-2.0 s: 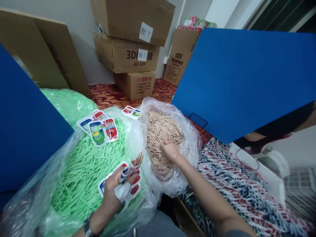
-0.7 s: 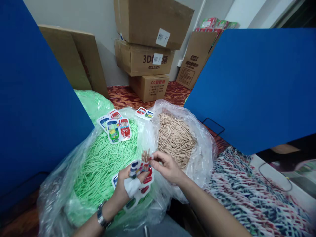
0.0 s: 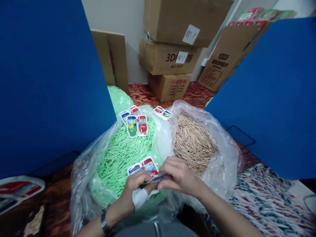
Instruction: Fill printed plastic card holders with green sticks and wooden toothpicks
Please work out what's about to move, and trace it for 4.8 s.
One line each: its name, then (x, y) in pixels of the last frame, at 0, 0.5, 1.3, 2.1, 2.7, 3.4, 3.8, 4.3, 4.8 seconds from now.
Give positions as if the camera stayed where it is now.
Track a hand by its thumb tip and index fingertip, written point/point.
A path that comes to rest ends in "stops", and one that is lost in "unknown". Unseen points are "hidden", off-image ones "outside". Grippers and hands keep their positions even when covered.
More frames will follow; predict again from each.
soda-can print plastic pouch: (155, 179) (152, 186) (154, 184) (145, 167) (142, 158) (139, 158) (138, 162) (136, 159) (111, 154)
bunch of green sticks: hidden hidden hidden (150, 124) (154, 135) (140, 153) (141, 158) hidden hidden
left hand: (154, 183)/(153, 189) (148, 192)/(139, 198) (151, 192)/(146, 197) (142, 174)/(134, 182) (140, 164)/(137, 170) (139, 164)/(137, 168) (136, 166)/(136, 168) (135, 166)/(133, 168) (110, 162)/(107, 163)
right hand: (158, 187)/(161, 174) (147, 152)/(144, 150) (140, 152)/(141, 152) (148, 124)/(147, 125) (147, 142)/(141, 140) (144, 143)/(137, 133) (135, 147)/(130, 136) (136, 147)/(127, 133) (135, 150)/(135, 149)

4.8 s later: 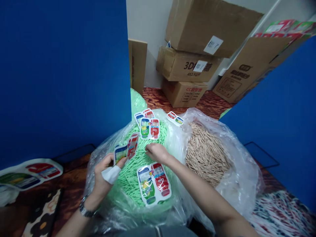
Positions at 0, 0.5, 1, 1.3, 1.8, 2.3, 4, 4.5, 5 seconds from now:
soda-can print plastic pouch: (126, 151) (140, 156) (144, 159) (149, 155) (147, 159) (153, 139) (151, 130) stops
soda-can print plastic pouch: (154, 184) (154, 184) (154, 184) (154, 184) (154, 184) (154, 184) (159, 176) (160, 174) (167, 171)
single green stick: hidden (158, 130) (150, 151) hidden hidden hidden hidden hidden hidden
left hand: (125, 159)/(122, 159) (136, 165)/(133, 168) (140, 166)/(137, 170) (138, 161)/(137, 159) (146, 161)/(142, 162) (152, 134)/(151, 134) (167, 189)/(162, 184) (169, 185)/(166, 181) unknown
right hand: (147, 151)/(146, 150) (157, 135)/(160, 125) (150, 153)/(145, 143) (157, 148)/(155, 146) (154, 157)/(154, 145) (168, 149)/(166, 140) (173, 179)/(169, 180) (196, 175)/(196, 175) (190, 173)/(188, 172)

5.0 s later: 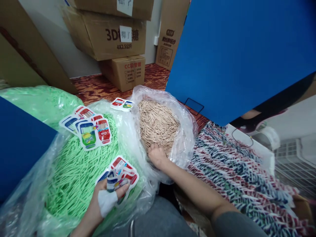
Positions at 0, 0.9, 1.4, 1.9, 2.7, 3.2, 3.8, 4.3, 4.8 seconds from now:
soda-can print plastic pouch: (120, 171) (127, 157) (133, 148) (121, 165) (119, 170) (121, 172) (125, 170) (124, 171) (122, 167)
bunch of tan wooden sticks: hidden hidden hidden hidden hidden (159, 144) (141, 139) (130, 150) (120, 163)
right hand: (152, 151)/(151, 151) (156, 154)/(159, 160) (153, 147)/(154, 153) unknown

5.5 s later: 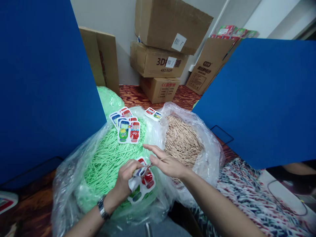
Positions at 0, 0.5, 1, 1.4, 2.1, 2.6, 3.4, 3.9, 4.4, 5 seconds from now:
soda-can print plastic pouch: (141, 172) (142, 166) (139, 165) (138, 169) (149, 189) (143, 184) (142, 180) (134, 172) (136, 168) (134, 167)
bunch of green sticks: hidden hidden hidden hidden hidden hidden (127, 138) (145, 132) (149, 143) (134, 162)
left hand: (145, 171)/(143, 172) (145, 173)/(143, 172) (145, 169)/(143, 170) (140, 172)/(134, 176) (143, 205)/(136, 207) (138, 201)/(132, 202) (139, 194)/(130, 198) (130, 180)/(123, 185) (136, 180)/(128, 185) (134, 174)/(128, 180)
right hand: (151, 158)/(144, 146) (158, 146)/(146, 139) (145, 162)/(139, 148) (140, 170)/(143, 167) (126, 159)/(126, 159) (120, 162)/(122, 162) (123, 136)/(124, 138) (143, 130)/(142, 130) (145, 147)/(140, 150) (140, 159)/(132, 150)

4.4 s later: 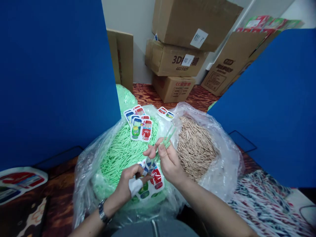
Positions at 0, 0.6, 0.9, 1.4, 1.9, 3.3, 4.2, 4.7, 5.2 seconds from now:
soda-can print plastic pouch: (149, 165) (147, 163) (146, 164) (144, 167) (143, 169) (146, 175) (147, 168) (144, 171) (144, 182)
bunch of green sticks: (166, 142) (150, 159) (149, 164) (147, 175) (145, 181) (149, 187) (165, 151) (163, 149) (156, 154)
left hand: (148, 176)/(140, 180) (147, 171)/(141, 175) (145, 172)/(142, 176) (141, 178)/(142, 177) (142, 183)/(143, 181) (143, 192)/(148, 189) (144, 176)/(138, 178) (142, 173)/(144, 167) (140, 186)/(143, 182)
right hand: (161, 145)/(157, 147) (156, 157)/(147, 146) (158, 161)/(152, 143) (155, 183)/(154, 167) (157, 187)/(155, 180) (151, 192)/(146, 179) (174, 147)/(173, 146) (172, 144)/(171, 145) (163, 149)/(162, 149)

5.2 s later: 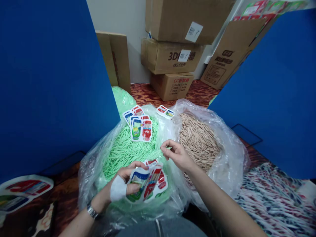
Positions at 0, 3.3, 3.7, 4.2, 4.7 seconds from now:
soda-can print plastic pouch: (145, 184) (144, 191) (147, 183) (146, 187) (145, 194)
bunch of green sticks: (156, 154) (162, 168) (161, 162) (159, 165) (159, 168)
left hand: (140, 188)/(144, 184) (142, 170)/(140, 174) (141, 167)/(142, 171) (143, 168)/(136, 177) (143, 178)/(147, 179)
right hand: (162, 149)/(162, 149) (147, 169)/(149, 172) (151, 165)/(152, 167) (150, 166)/(151, 169) (149, 171)/(151, 175)

